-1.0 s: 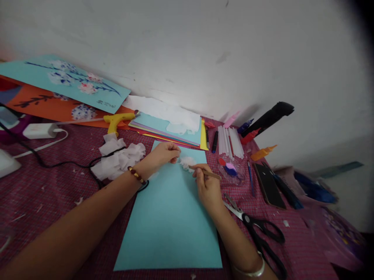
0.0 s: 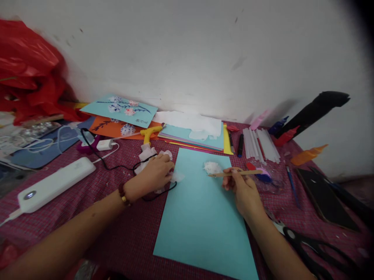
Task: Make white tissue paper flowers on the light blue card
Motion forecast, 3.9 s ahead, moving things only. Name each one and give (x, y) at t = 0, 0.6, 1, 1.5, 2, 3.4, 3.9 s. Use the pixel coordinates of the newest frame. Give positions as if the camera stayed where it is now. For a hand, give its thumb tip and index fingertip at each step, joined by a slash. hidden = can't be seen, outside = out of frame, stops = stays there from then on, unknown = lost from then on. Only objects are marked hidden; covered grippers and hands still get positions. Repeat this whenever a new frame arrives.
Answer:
wooden stick: (235, 173) (241, 173) (238, 172) (239, 170) (240, 172) (246, 173) (237, 173)
small white tissue piece: hidden (208, 156) (211, 166) (209, 168) (205, 170) (215, 167) hidden
left hand: (171, 174)/(173, 172) (201, 157)/(198, 155) (209, 164)/(206, 166) (203, 170)/(205, 171) (201, 169)/(203, 170) (208, 168)/(214, 165) (202, 156)/(203, 155)
right hand: (232, 169)/(225, 172) (239, 168)/(233, 173) (235, 167)/(228, 171) (236, 166)/(229, 168) (236, 167)/(230, 171) (242, 168)/(234, 171) (229, 171)/(222, 172)

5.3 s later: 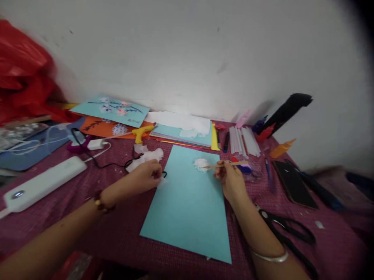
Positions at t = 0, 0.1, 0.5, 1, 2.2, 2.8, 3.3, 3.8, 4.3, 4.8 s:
wooden stick: (226, 164) (227, 164) (225, 167) (223, 166) (220, 167) (230, 166) (227, 167) (224, 166) (217, 174) (232, 171)
small white tissue piece: (162, 181) (163, 172) (195, 147) (189, 157) (200, 161) hidden hidden hidden hidden hidden
small white tissue piece: hidden hidden hidden hidden hidden hidden hidden (148, 166) (199, 174) (189, 163)
left hand: (159, 177)/(159, 179) (164, 170)/(162, 172) (196, 147)/(192, 147) (191, 155)/(188, 154) (199, 160)/(198, 161) (179, 136)/(177, 139) unknown
right hand: (224, 160)/(219, 164) (225, 160)/(221, 163) (218, 164)/(216, 168) (217, 162)/(215, 165) (214, 165)/(211, 168) (230, 161)/(227, 165) (221, 163)/(220, 166) (217, 163)/(213, 163) (202, 174)/(206, 172) (219, 166)/(221, 164)

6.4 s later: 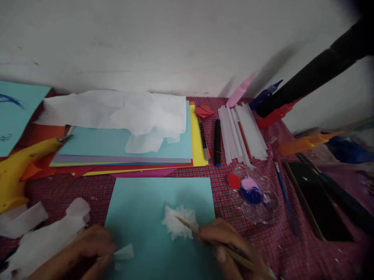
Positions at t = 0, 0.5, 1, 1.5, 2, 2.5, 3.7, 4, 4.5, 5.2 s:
wooden stick: (219, 247) (229, 240) (232, 251) (250, 244) (197, 203) (211, 204) (232, 252) (231, 266) (233, 249) (228, 263)
small white tissue piece: hidden hidden hidden (121, 252) (123, 254) (124, 253) (124, 250) (141, 267) (141, 272) (150, 227)
right hand: (216, 246)/(204, 236) (234, 249)/(216, 236) (221, 240)/(206, 233) (232, 241)/(220, 228) (180, 210)/(180, 210) (192, 209)/(191, 207) (222, 246)/(214, 244) (210, 260)/(205, 260) (215, 245)/(208, 243) (213, 257)/(207, 260)

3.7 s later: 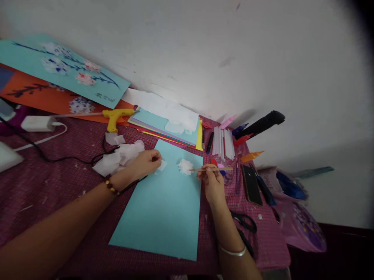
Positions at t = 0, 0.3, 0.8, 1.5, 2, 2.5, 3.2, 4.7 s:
wooden stick: (210, 170) (208, 174) (210, 172) (207, 174) (208, 172) (212, 174) (202, 176) (204, 174)
small white tissue piece: (162, 165) (180, 159) (174, 167) (177, 158) (181, 171) (185, 166) (185, 165) hidden
left hand: (159, 162)/(159, 164) (177, 157)/(176, 159) (175, 163)/(173, 163) (177, 156)/(174, 156) (179, 168)/(176, 168) (182, 164)/(181, 165) (184, 160)/(182, 160) (98, 169)/(100, 171)
right hand: (207, 167)/(203, 168) (201, 171)/(198, 173) (203, 170)/(200, 170) (202, 172)/(199, 174) (202, 169)/(199, 169) (207, 170)/(204, 170) (197, 173)/(192, 172) (200, 172)/(197, 175)

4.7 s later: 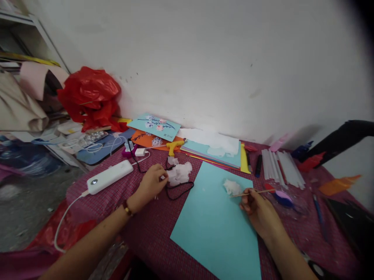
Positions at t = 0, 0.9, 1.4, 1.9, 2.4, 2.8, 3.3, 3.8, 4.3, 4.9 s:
wooden stick: (253, 193) (251, 200) (259, 198) (258, 196) (259, 201) (247, 199) (247, 201) (262, 196) stops
small white tissue piece: hidden (216, 178) (215, 182) (226, 186) (227, 186) (229, 184) (229, 184) hidden hidden hidden
left hand: (167, 176)/(167, 178) (217, 176)/(215, 176) (218, 180)/(217, 181) (218, 186)/(225, 187) (221, 186)/(226, 184) (223, 183)/(225, 181) (221, 180)/(223, 181) (246, 218)/(244, 226) (174, 174)/(171, 174) (173, 167)/(170, 169)
right hand: (248, 189)/(245, 193) (242, 195)/(240, 197) (249, 191)/(245, 192) (249, 191)/(244, 191) (248, 195)/(243, 196) (240, 195)/(235, 194) (242, 196)/(237, 195) (251, 191)/(249, 193) stops

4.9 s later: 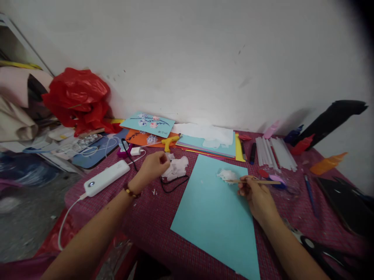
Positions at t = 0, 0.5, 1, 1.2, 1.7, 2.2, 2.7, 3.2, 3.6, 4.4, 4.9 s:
wooden stick: (255, 182) (255, 181) (259, 182) (254, 181) (253, 181) (267, 184) (250, 184) (246, 189) (256, 183) (251, 183) (253, 184)
small white tissue piece: (171, 158) (171, 158) (223, 163) (217, 168) (218, 179) (230, 181) (230, 175) (227, 174) hidden hidden hidden
left hand: (169, 163)/(166, 165) (169, 162)/(168, 166) (220, 165)/(216, 163) (216, 169)/(215, 167) (219, 178)/(218, 180) (225, 181)/(228, 181) (226, 175)/(226, 175) (224, 171)/(222, 172) (226, 169)/(226, 175) (158, 169)/(159, 172) (222, 163)/(219, 162)
right hand: (245, 177)/(242, 180) (246, 177)/(243, 180) (250, 177)/(246, 182) (243, 179)/(241, 182) (246, 177)/(241, 179) (256, 180)/(251, 182) (243, 181)/(239, 184) (240, 184)/(236, 184) (248, 178)/(247, 181) (243, 179)/(241, 181) (244, 179)/(242, 182)

